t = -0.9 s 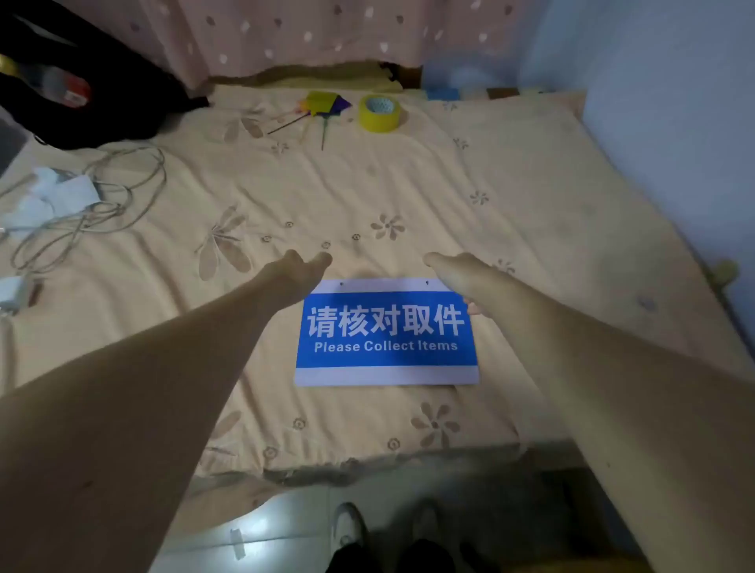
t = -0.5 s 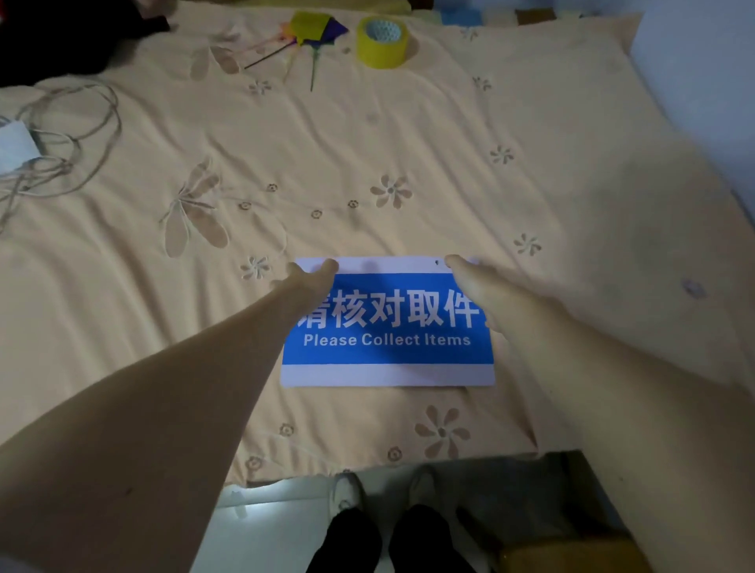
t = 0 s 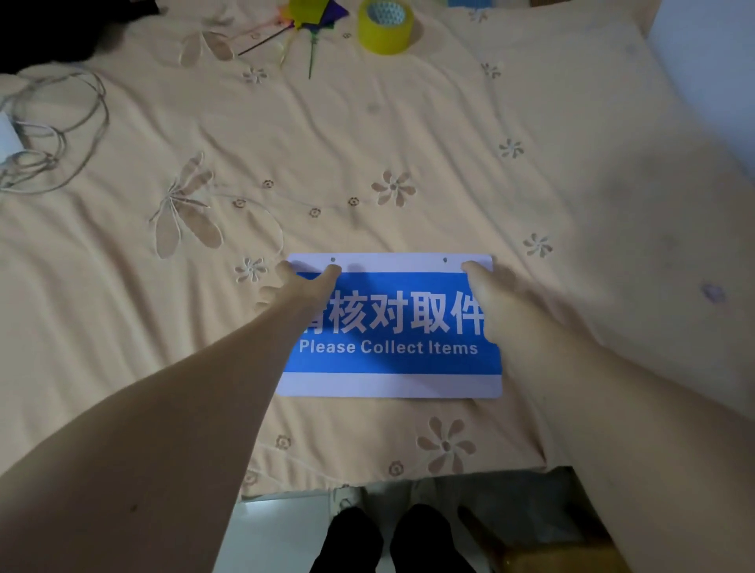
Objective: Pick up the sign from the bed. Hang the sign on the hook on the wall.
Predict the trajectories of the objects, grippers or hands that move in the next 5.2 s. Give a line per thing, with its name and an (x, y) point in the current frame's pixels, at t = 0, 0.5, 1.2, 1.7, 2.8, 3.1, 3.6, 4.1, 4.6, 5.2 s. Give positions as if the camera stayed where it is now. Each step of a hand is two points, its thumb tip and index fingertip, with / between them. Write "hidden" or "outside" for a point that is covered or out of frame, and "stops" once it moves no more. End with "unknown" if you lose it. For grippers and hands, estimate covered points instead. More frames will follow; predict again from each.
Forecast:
blue and white sign: (388, 323) (422, 241) hidden hidden hidden hidden hidden hidden hidden hidden
left hand: (340, 262)/(296, 267) (335, 180)/(294, 168) unknown
right hand: (466, 266)/(473, 287) (540, 198)/(539, 199) unknown

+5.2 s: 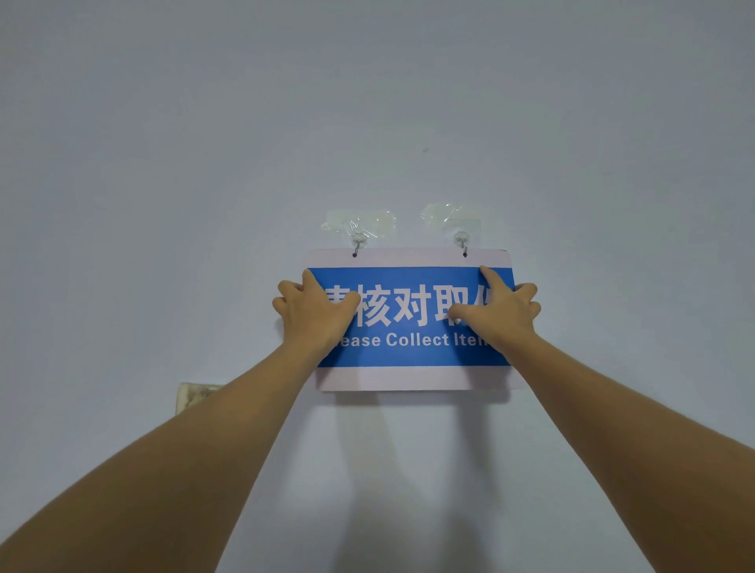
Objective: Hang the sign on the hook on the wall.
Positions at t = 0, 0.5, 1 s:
left hand: (351, 290)/(322, 284) (357, 303)/(319, 278) (348, 335)/(327, 310)
right hand: (451, 306)/(485, 265) (444, 312)/(473, 275) (448, 334)/(455, 311)

